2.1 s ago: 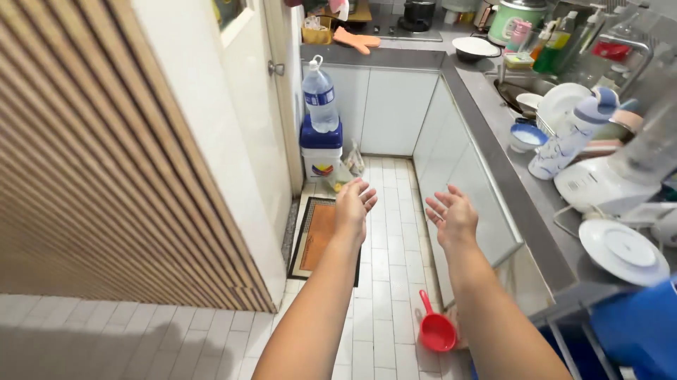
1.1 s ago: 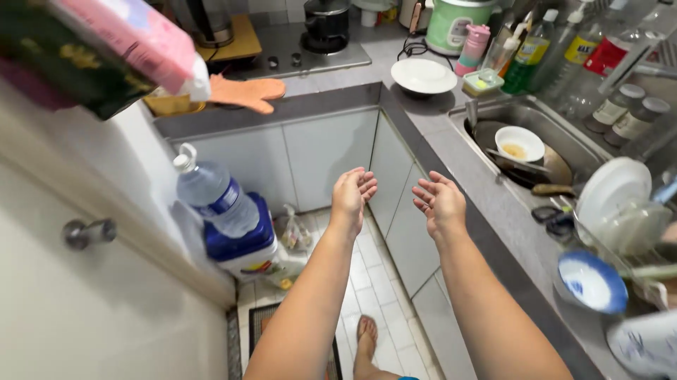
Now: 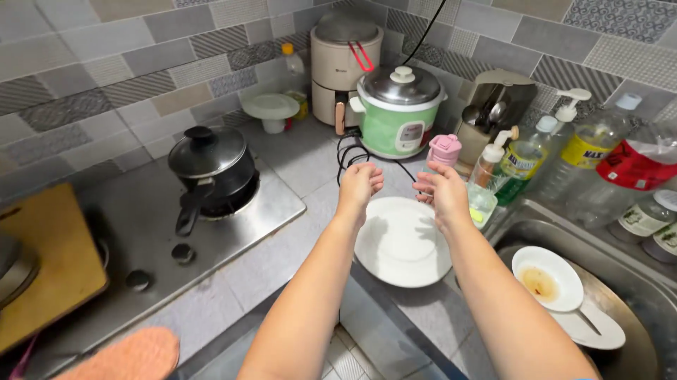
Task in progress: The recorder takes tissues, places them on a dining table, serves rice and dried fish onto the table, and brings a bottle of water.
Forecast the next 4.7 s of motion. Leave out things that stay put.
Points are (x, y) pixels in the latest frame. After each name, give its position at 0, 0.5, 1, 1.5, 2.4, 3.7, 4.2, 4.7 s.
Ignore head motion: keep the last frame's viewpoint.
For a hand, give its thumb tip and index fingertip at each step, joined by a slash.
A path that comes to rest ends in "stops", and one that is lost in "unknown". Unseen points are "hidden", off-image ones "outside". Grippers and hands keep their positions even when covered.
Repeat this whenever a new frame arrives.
steel rice cooker lid with white knob: (401, 83) (401, 83) (401, 83) (387, 74) (285, 96) (181, 69) stops
rice cooker inner pot: hidden hidden hidden hidden (339, 30) (312, 29) outside (321, 89)
cream plastic rice paddle: hidden hidden hidden hidden (338, 38) (338, 38) (329, 30) (341, 121)
white boiled egg: hidden hidden hidden hidden hidden hidden (274, 17) (277, 85)
white boiled egg: hidden hidden hidden hidden hidden hidden (300, 24) (309, 104)
left hand: (369, 167)/(373, 165) (354, 95)/(360, 95) (329, 59)/(337, 61) (269, 38)/(283, 42) (279, 67)/(283, 76) (305, 59)/(303, 64) (282, 8)/(286, 16) (313, 73)/(306, 93)
right hand: (432, 178)/(431, 165) (396, 123)/(397, 115) (368, 79)/(374, 69) (371, 54)/(386, 41) (280, 84)/(297, 74) (349, 70)/(356, 80) (359, 44)/(370, 38) (389, 163)/(399, 156)

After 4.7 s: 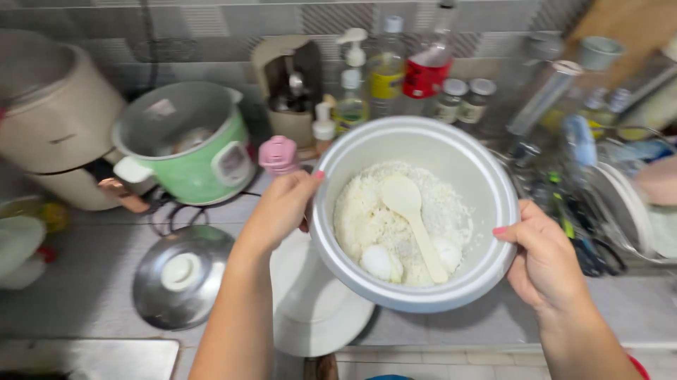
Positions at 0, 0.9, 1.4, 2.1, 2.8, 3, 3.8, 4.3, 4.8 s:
rice cooker inner pot: (414, 214) (432, 306) (411, 306) (407, 284) (410, 278) (407, 283) (409, 281) (407, 277) (406, 271)
small white plate: hidden (515, 178) (515, 178) (515, 178) (513, 158) (539, 151) (580, 169) (524, 282) (505, 246)
cream plastic rice paddle: (410, 214) (418, 296) (400, 291) (391, 272) stops
white boiled egg: (378, 262) (421, 350) (404, 347) (387, 318) stops
white boiled egg: (445, 256) (462, 328) (441, 321) (424, 301) stops
left hand: (317, 172)/(320, 200) (347, 282)/(332, 305) (333, 291)/(318, 314) (322, 247)/(314, 238) (325, 248)/(321, 235) (321, 249)/(318, 237) (320, 245)/(318, 232) (320, 244)/(316, 232) (321, 237)/(318, 226)
right hand: (501, 229)/(496, 211) (473, 292)/(469, 282) (455, 285)/(449, 276) (504, 187)/(514, 172) (514, 159)/(518, 156) (540, 149)/(541, 145) (573, 165)/(575, 150) (544, 267)/(536, 259) (521, 243)/(515, 237)

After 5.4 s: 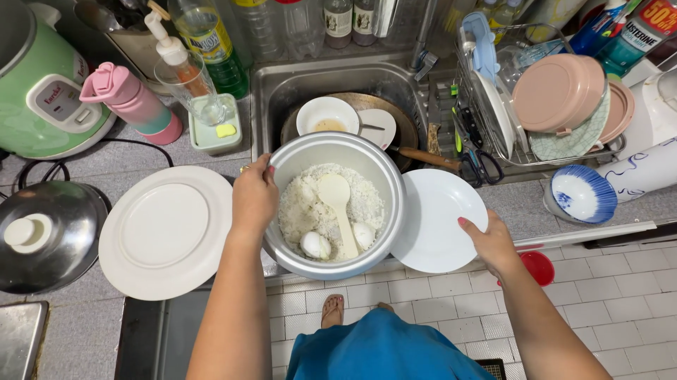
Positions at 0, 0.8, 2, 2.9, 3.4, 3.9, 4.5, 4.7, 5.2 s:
rice cooker inner pot: (331, 205) (347, 186) (365, 200) (365, 202) (363, 199) (353, 199) (330, 198) stops
small white plate: (436, 220) (386, 206) stops
cream plastic rice paddle: (338, 204) (338, 204) (355, 170) (345, 199) (341, 196) (359, 187) (466, 183) (453, 210) (439, 216)
scoop of cooked rice: hidden hidden (330, 186) (331, 185) (324, 181) (340, 172) (445, 159) (437, 192) (421, 205)
left hand: (269, 167)/(270, 154) (284, 164)/(278, 147) (299, 175)/(295, 158) (296, 180)/(293, 163) (293, 179)/(290, 160) (286, 182)/(282, 164) (260, 186)/(256, 170) stops
right hand: (461, 220)/(467, 214) (391, 197)/(403, 201) (381, 187)/(384, 176) (356, 193)/(360, 204) (353, 191)/(355, 203) (375, 179)/(378, 194) (475, 174)/(485, 191) (466, 205)/(469, 218) (448, 208)/(465, 223)

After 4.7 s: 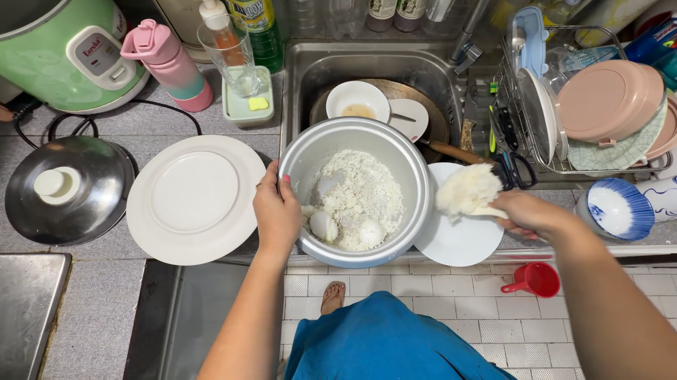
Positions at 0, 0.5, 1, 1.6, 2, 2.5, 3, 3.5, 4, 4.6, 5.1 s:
rice cooker inner pot: (354, 192) (350, 193) (351, 192) (372, 195) (392, 194) (397, 191) (395, 191) (390, 188) (387, 186) stops
cream plastic rice paddle: (482, 209) (464, 214) (494, 205) (387, 178) (381, 189) (381, 192) (358, 210) (403, 151) (390, 177) (386, 217) (395, 155)
white boiled egg: (323, 226) (323, 226) (323, 226) (323, 226) (323, 226) (323, 226) (356, 198) (390, 170) (375, 158) stops
white boiled egg: (370, 232) (370, 232) (370, 232) (370, 232) (370, 232) (370, 232) (370, 232) (370, 232) (370, 232) (396, 195) (406, 181)
scoop of cooked rice: (468, 190) (448, 202) (470, 212) stops
left hand: (283, 177)/(278, 160) (279, 178)/(275, 163) (279, 177)/(274, 161) (306, 169)/(302, 150) (324, 162)/(321, 143) (328, 160)/(325, 142) (327, 161)/(324, 142) (323, 159)/(320, 143) (318, 159)/(314, 142) stops
right hand: (491, 202)/(493, 217) (470, 204)/(487, 220) (516, 210)/(518, 210) (397, 183)/(411, 181) (398, 195)/(404, 194) (397, 194)/(394, 187) (373, 208)/(354, 215) (417, 157)/(401, 158) (410, 186)/(410, 187) (395, 214)/(386, 209) (418, 160)/(410, 157)

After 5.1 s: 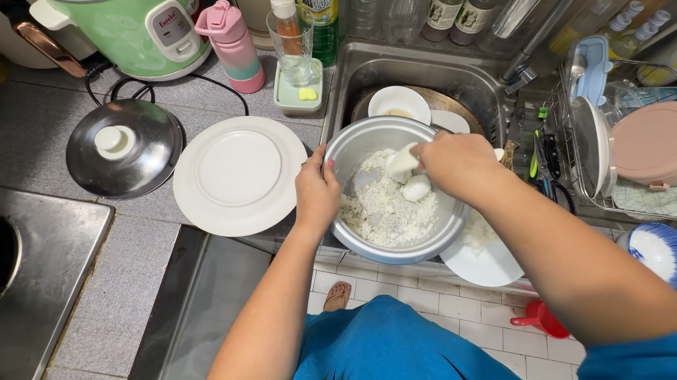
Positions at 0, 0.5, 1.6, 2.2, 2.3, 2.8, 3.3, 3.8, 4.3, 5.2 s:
cream plastic rice paddle: (406, 160) (400, 146) (358, 189) (389, 194) (393, 190) (360, 191) (404, 179) (414, 179) (398, 175) (395, 181)
white boiled egg: (417, 188) (413, 186) hidden hidden hidden hidden hidden (404, 187) (366, 188) (347, 188)
right hand: (430, 166)/(421, 163) (427, 152)/(414, 147) (371, 196)/(375, 193) (407, 198)/(409, 198) (415, 197)/(414, 195) (392, 197)/(385, 195) (426, 182)/(431, 182) (434, 180)/(435, 179) (423, 172)/(425, 174) (419, 190)/(420, 184)

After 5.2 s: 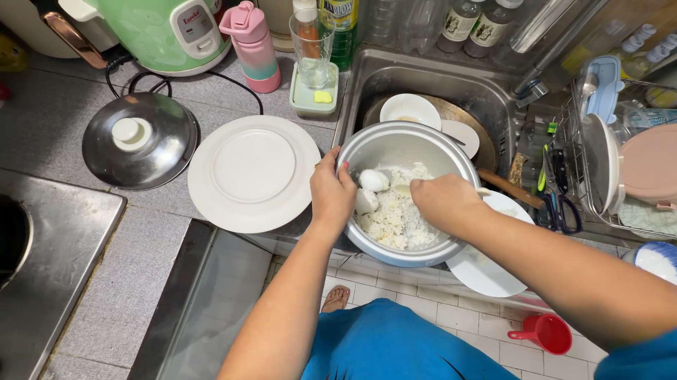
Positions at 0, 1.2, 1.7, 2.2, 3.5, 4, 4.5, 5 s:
rice cooker inner pot: (408, 193) (407, 194) (407, 190) (410, 184) (409, 170) (411, 168) (416, 172) (416, 173)
cream plastic rice paddle: (405, 190) (388, 213) (406, 228) (407, 147) (427, 146) (428, 157) (421, 143) (417, 172)
white boiled egg: (373, 180) (373, 180) (373, 180) (375, 162) (380, 144) (384, 140) (391, 142) (388, 145)
white boiled egg: (365, 201) (365, 201) (365, 201) hidden (363, 167) (364, 167) (368, 171) (369, 173)
left hand: (341, 164)/(337, 147) (342, 163)/(338, 146) (341, 162)/(336, 144) (352, 154)/(348, 131) (348, 144)/(344, 121) stops
right hand: (430, 199)/(430, 193) (411, 208)/(403, 205) (431, 226)/(415, 225) (431, 162)/(432, 153) (447, 161)/(452, 152) (444, 171)/(445, 172) (442, 153)/(446, 152) (427, 179)/(438, 184)

